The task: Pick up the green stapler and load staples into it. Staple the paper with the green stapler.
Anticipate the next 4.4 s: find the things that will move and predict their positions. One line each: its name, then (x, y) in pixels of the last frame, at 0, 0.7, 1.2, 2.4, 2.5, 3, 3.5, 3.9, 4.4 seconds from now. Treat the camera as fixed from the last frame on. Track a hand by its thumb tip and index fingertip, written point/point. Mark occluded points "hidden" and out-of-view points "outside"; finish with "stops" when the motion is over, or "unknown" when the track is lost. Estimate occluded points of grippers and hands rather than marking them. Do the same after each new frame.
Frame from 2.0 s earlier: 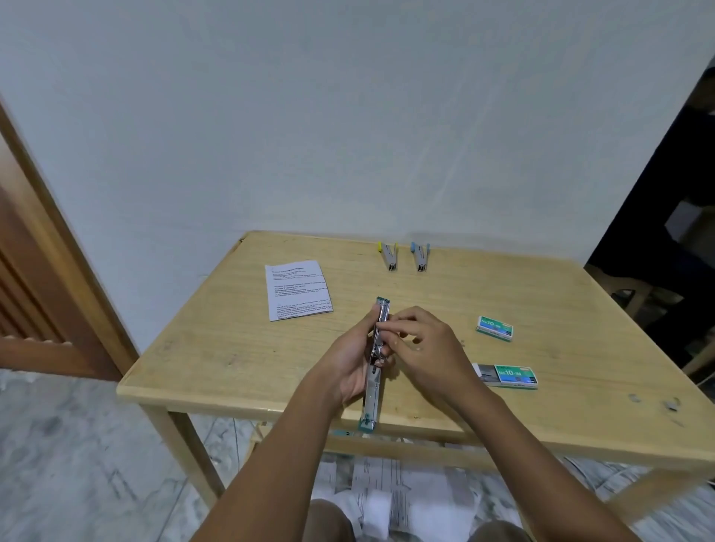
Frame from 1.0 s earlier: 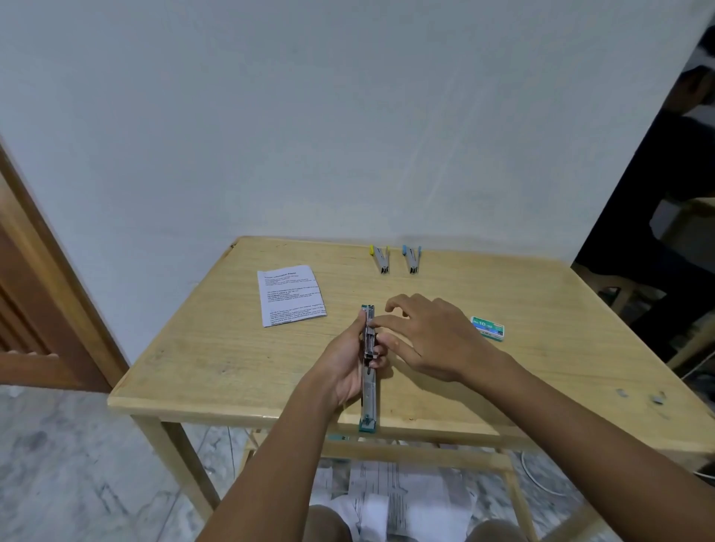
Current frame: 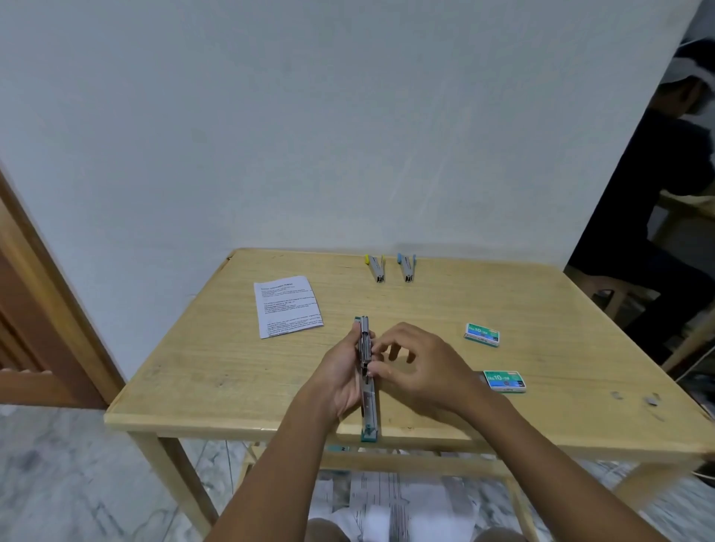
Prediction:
green stapler: (366, 378) (367, 379) (368, 378) (378, 348) (378, 349) (407, 340) (418, 359) (444, 327) (438, 320)
folded printed paper: (287, 306) (287, 306) (287, 306) (287, 306) (287, 306) (287, 306) (294, 301) (348, 304) (386, 305)
left hand: (362, 322)/(380, 338) (364, 323)/(386, 344) (356, 323)/(375, 341) (371, 321)/(405, 339) (372, 321)/(405, 339) (304, 299)/(290, 299) (288, 316)/(264, 308) (315, 298)/(325, 294) (331, 298)/(310, 300)
right hand: (370, 363)/(372, 353) (369, 338)/(362, 340) (368, 376)/(367, 363) (388, 308)/(375, 330) (389, 308)/(374, 331) (401, 295)/(394, 314) (400, 307)/(392, 333) (412, 307)/(412, 331) (401, 295)/(401, 313)

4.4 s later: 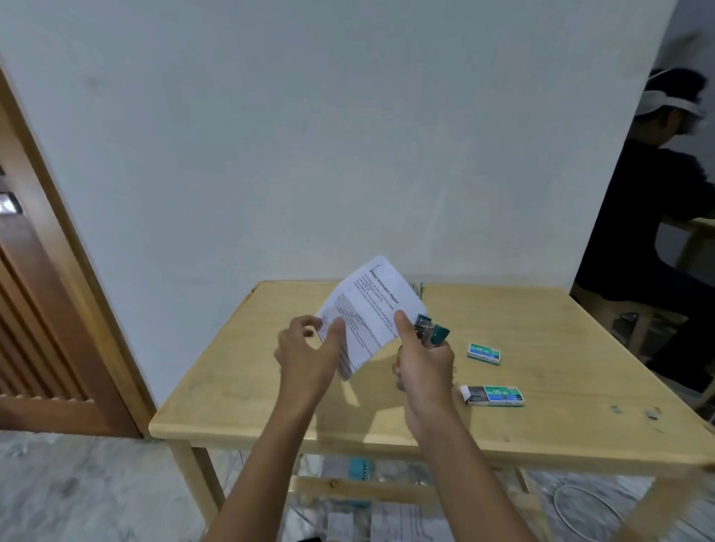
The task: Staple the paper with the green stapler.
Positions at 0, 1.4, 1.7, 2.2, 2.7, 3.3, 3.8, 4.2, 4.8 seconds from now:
green stapler: (431, 334) (418, 368) (417, 387) (422, 388) (415, 393) (432, 391) (398, 344) (373, 317) (370, 312)
folded printed paper: (370, 313) (380, 320) (384, 323) (389, 325) (385, 330) (342, 342) (313, 334) stops
left hand: (339, 318)/(322, 320) (393, 353)/(397, 363) (394, 354)/(398, 368) (390, 350)/(401, 357) (385, 354)/(396, 359) (335, 349)/(341, 353) (316, 343)/(305, 340) stops
right hand: (398, 313)/(399, 329) (387, 362)/(393, 353) (393, 356)/(391, 352) (416, 342)/(402, 355) (403, 342)/(396, 359) (431, 357)/(422, 380) (387, 342)/(391, 359) (370, 313)/(384, 319) (371, 329)/(374, 319)

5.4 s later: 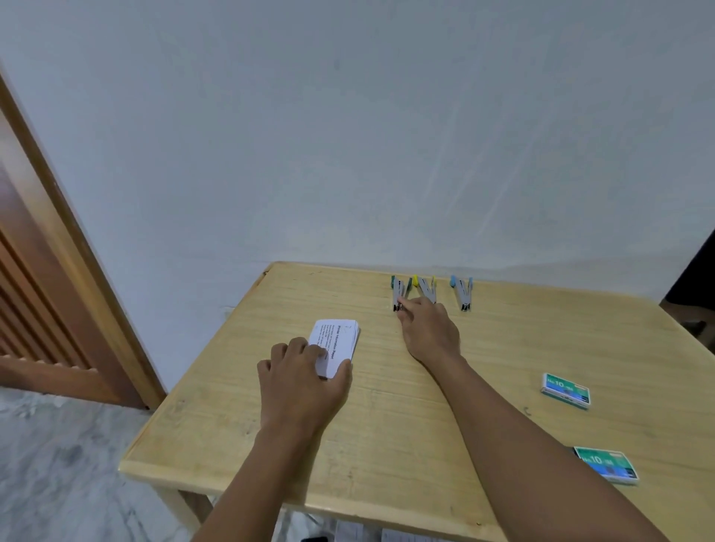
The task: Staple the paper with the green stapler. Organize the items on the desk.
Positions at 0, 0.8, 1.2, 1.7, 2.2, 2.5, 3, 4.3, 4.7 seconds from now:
folded printed paper: (334, 343) (330, 285) stops
green and blue staple box: (606, 464) (606, 464) (606, 464) (606, 464) (592, 461) (600, 470) (602, 480) (601, 401) (572, 388)
left hand: (345, 357)/(325, 349) (338, 296)/(324, 299) (351, 302)/(317, 279) (387, 398)/(374, 386) (572, 473)/(540, 440) (560, 468)/(543, 440) (581, 480)/(553, 449) (571, 465)/(520, 395) (558, 451)/(505, 396)
right hand: (402, 307)/(399, 297) (400, 305)/(402, 292) (403, 302)/(405, 292) (459, 353)/(448, 349) (598, 474)/(586, 434) (600, 474)/(587, 443) (593, 483)/(580, 451) (592, 407)/(593, 386) (562, 395)/(563, 374)

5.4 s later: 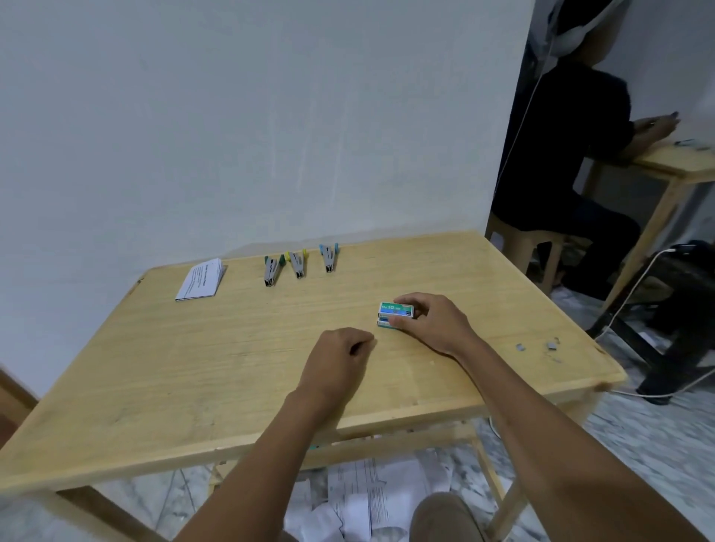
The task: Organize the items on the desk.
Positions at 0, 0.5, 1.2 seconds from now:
green and blue staple box: (397, 310) (383, 339) (378, 368)
green and blue staple box: (387, 323) (375, 350) (370, 383)
left hand: (372, 341)/(363, 358) (339, 371)/(341, 365) (335, 366)/(334, 345)
right hand: (387, 316)/(393, 301) (380, 350)/(380, 327) (370, 374)/(372, 342)

